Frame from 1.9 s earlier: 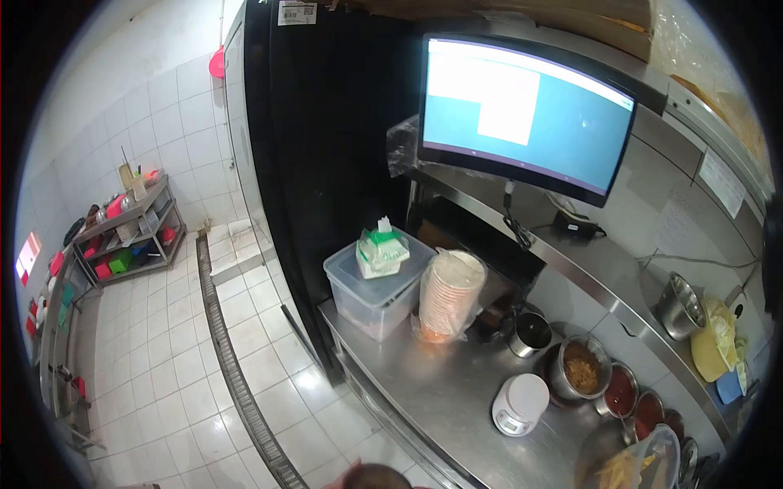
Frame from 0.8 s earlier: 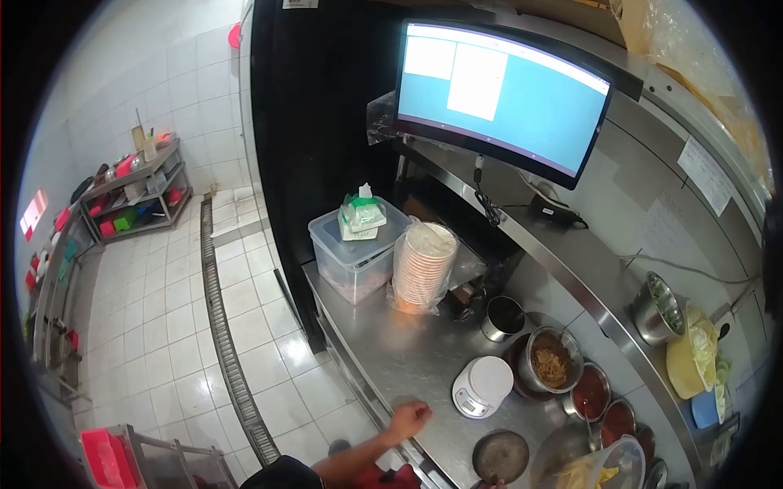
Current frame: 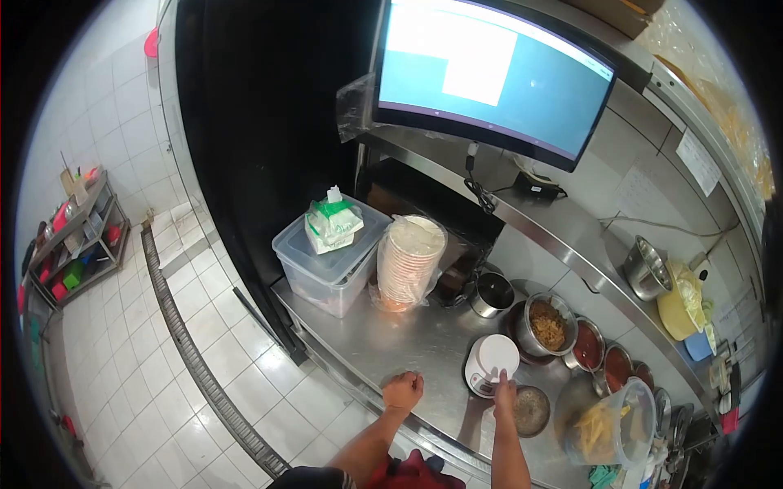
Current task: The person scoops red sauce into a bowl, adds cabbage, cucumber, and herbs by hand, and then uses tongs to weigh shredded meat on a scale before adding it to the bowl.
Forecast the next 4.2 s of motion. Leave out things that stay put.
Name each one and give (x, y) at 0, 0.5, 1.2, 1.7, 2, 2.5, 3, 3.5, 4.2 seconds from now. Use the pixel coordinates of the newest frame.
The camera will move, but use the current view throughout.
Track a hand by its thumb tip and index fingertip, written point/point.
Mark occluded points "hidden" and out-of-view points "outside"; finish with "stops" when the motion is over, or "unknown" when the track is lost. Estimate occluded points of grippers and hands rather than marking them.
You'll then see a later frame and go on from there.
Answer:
shallow round stone bowl: (530, 411) (530, 411) (525, 413) (510, 422) (509, 422) (509, 416) (508, 417) (508, 416) (495, 413)
white digital kitchen scale: (492, 364) (456, 345) (438, 331) stops
left hand: (420, 376)/(413, 383) (419, 373)/(413, 380) (421, 375)/(414, 382) (420, 377)/(414, 383) (421, 376)/(415, 383) (422, 380)/(415, 385) (422, 382)/(416, 385) (421, 382)/(416, 385) (435, 390)/(424, 386)
right hand: (504, 371)/(504, 378) (458, 356)/(476, 358) (492, 428)/(514, 416) (498, 448)/(521, 437) (495, 447)/(524, 436) (493, 443)/(531, 432) (492, 452)/(522, 443) (509, 438)/(520, 444) (510, 437)/(501, 441)

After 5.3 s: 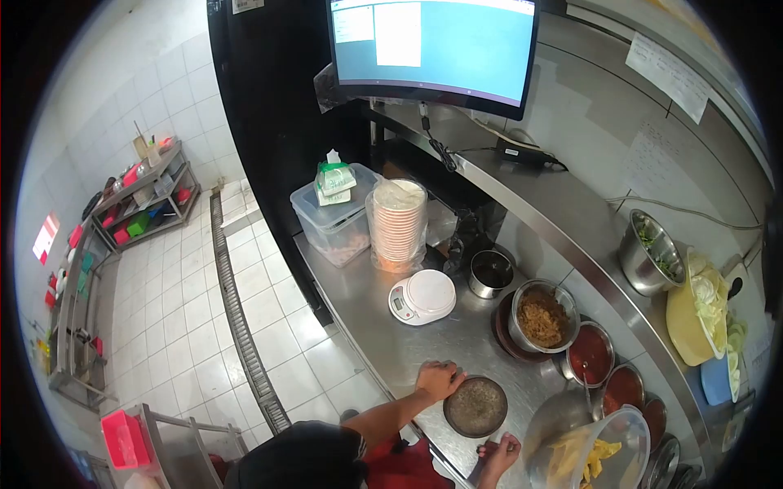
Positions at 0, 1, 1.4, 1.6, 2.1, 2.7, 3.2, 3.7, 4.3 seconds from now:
shallow round stone bowl: (476, 406) (487, 410) (488, 411) (487, 411) (502, 410) (500, 408) (499, 404) (496, 401) (484, 381)
clear plastic tub of yellow food pieces: (593, 455) (593, 455) (593, 455) (593, 455) (593, 455) (576, 482) outside outside outside
left hand: (466, 374)/(451, 377) (477, 393)/(469, 384) (478, 391)/(469, 384) (479, 391)/(470, 392) (491, 393)/(483, 396) (491, 392)/(483, 394) (493, 393)/(480, 395) (493, 393)/(479, 393) (485, 384)/(482, 367)
right hand: (508, 434)/(509, 437) (505, 420)/(511, 414) (551, 418)/(555, 418) (568, 405)/(576, 410) (554, 454)/(564, 445) outside unknown

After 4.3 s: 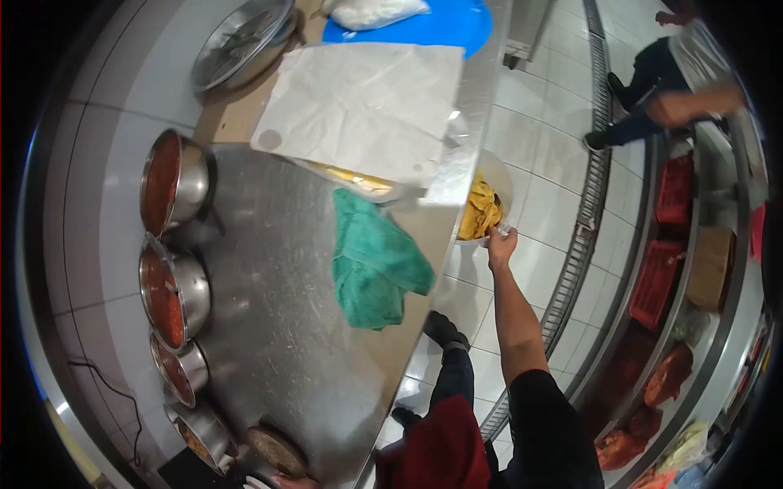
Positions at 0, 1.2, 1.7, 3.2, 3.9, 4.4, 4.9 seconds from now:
shallow round stone bowl: (276, 451) (263, 419) (253, 390) (233, 351) stops
small metal sauce ladle: (159, 248) (159, 248) (149, 283) (223, 376) (163, 308) (207, 373) (146, 296)
left hand: (272, 476)/(267, 465) (276, 443)/(285, 435) (265, 414)/(275, 406) (243, 382)/(255, 370) stops
right hand: (491, 226)/(499, 225) (153, 284)/(156, 258) (128, 281)/(129, 273) (250, 388)/(238, 400) (142, 308)/(148, 303) (200, 374)/(204, 372) (115, 282)/(123, 268)

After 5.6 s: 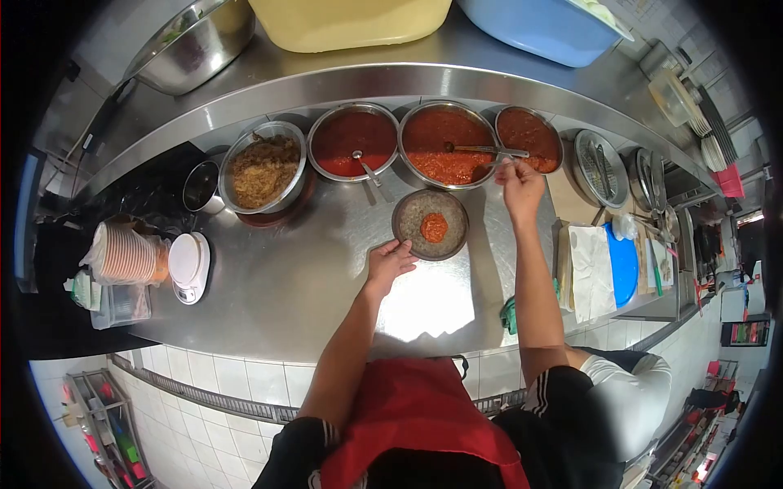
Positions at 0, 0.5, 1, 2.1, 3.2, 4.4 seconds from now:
shallow round stone bowl: (429, 224) (428, 227) (387, 283) stops
thin metal spoon: (486, 169) (483, 190) (412, 296) (386, 290) (387, 292) (402, 298)
left hand: (409, 241)/(404, 243) (406, 244)/(407, 244) (347, 297)/(350, 292) (329, 299)/(341, 294) (322, 299)/(339, 294) (320, 298)/(339, 296)
right hand: (506, 160)/(500, 169) (528, 190)/(518, 194) (437, 293)/(435, 285) (411, 285)/(408, 283) (403, 288)/(403, 287) (421, 295)/(421, 293)

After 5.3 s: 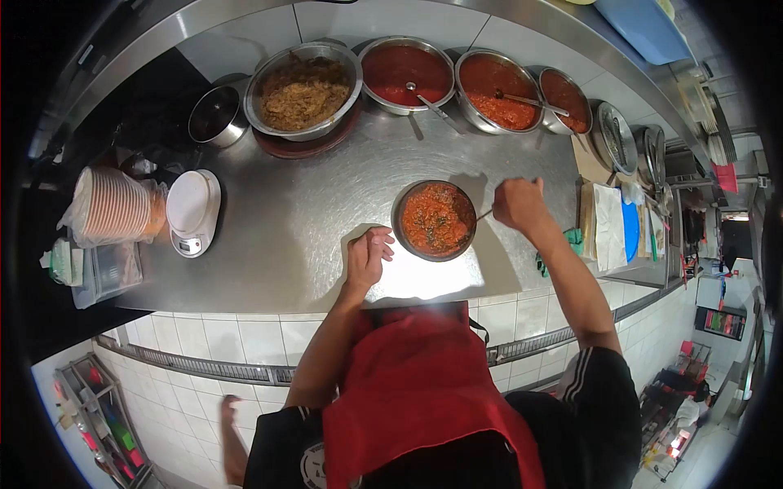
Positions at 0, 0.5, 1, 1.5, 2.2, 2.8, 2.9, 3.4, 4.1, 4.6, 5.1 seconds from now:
thin metal spoon: (481, 218) (478, 223) (473, 224) (469, 232) (510, 134) (518, 127) stops
pale cabbage leaf: hidden hidden hidden hidden hidden hidden hidden (492, 111) (425, 198) (435, 192) (437, 198)
left hand: (375, 233)/(388, 230) (376, 233)/(386, 230) (377, 232)/(386, 229) (375, 233)/(386, 230) (298, 158)/(323, 146) unknown
right hand: (502, 207)/(505, 203) (502, 219)/(501, 219) (501, 216)/(505, 214) (495, 231)/(496, 227) (543, 128)/(551, 123) unknown

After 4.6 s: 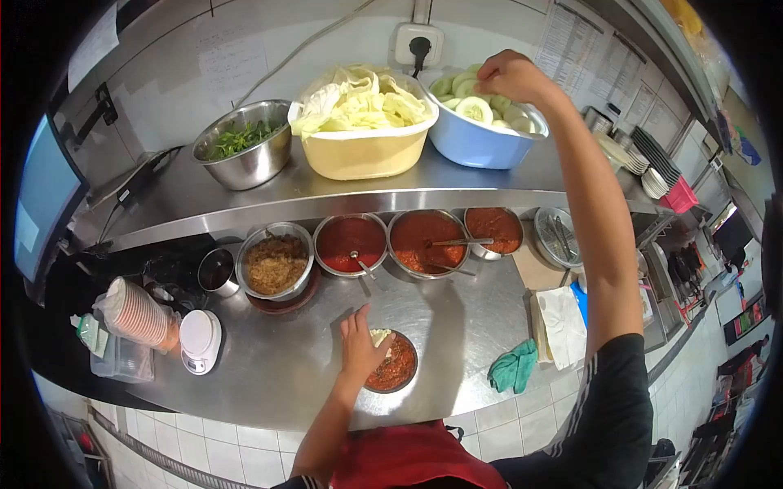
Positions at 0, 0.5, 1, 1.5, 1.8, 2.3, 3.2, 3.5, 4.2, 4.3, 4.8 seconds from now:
cucumber slices: hidden (474, 89) (417, 237) (371, 347) (371, 339) (369, 347) stops
steel bowl of green herbs: (246, 144) (246, 144) (246, 144) (246, 144) (246, 144) (244, 147) (186, 184) (184, 176) (161, 179) stops
green herb sprig: hidden hidden hidden hidden hidden hidden (188, 130) (208, 107) (205, 116) (213, 90) (149, 165)
left hand: (389, 336)/(367, 306) (382, 340)/(360, 309) (359, 321)/(375, 285) (359, 347)/(359, 342) (364, 347)/(363, 335) (241, 172)/(218, 159) (186, 212)/(171, 199) (194, 203)/(177, 180) (182, 133)/(185, 122) (185, 132)/(187, 117) (150, 181)/(143, 139)
right hand: (483, 84)/(486, 73) (478, 98)/(481, 77) (440, 237)/(440, 195) (382, 344)/(384, 335) (385, 341)/(382, 330) (310, 279)/(311, 266) (199, 123)/(195, 112) (214, 97)/(219, 88) (219, 94)/(232, 82) (225, 83)/(243, 68) (152, 188)/(152, 162)

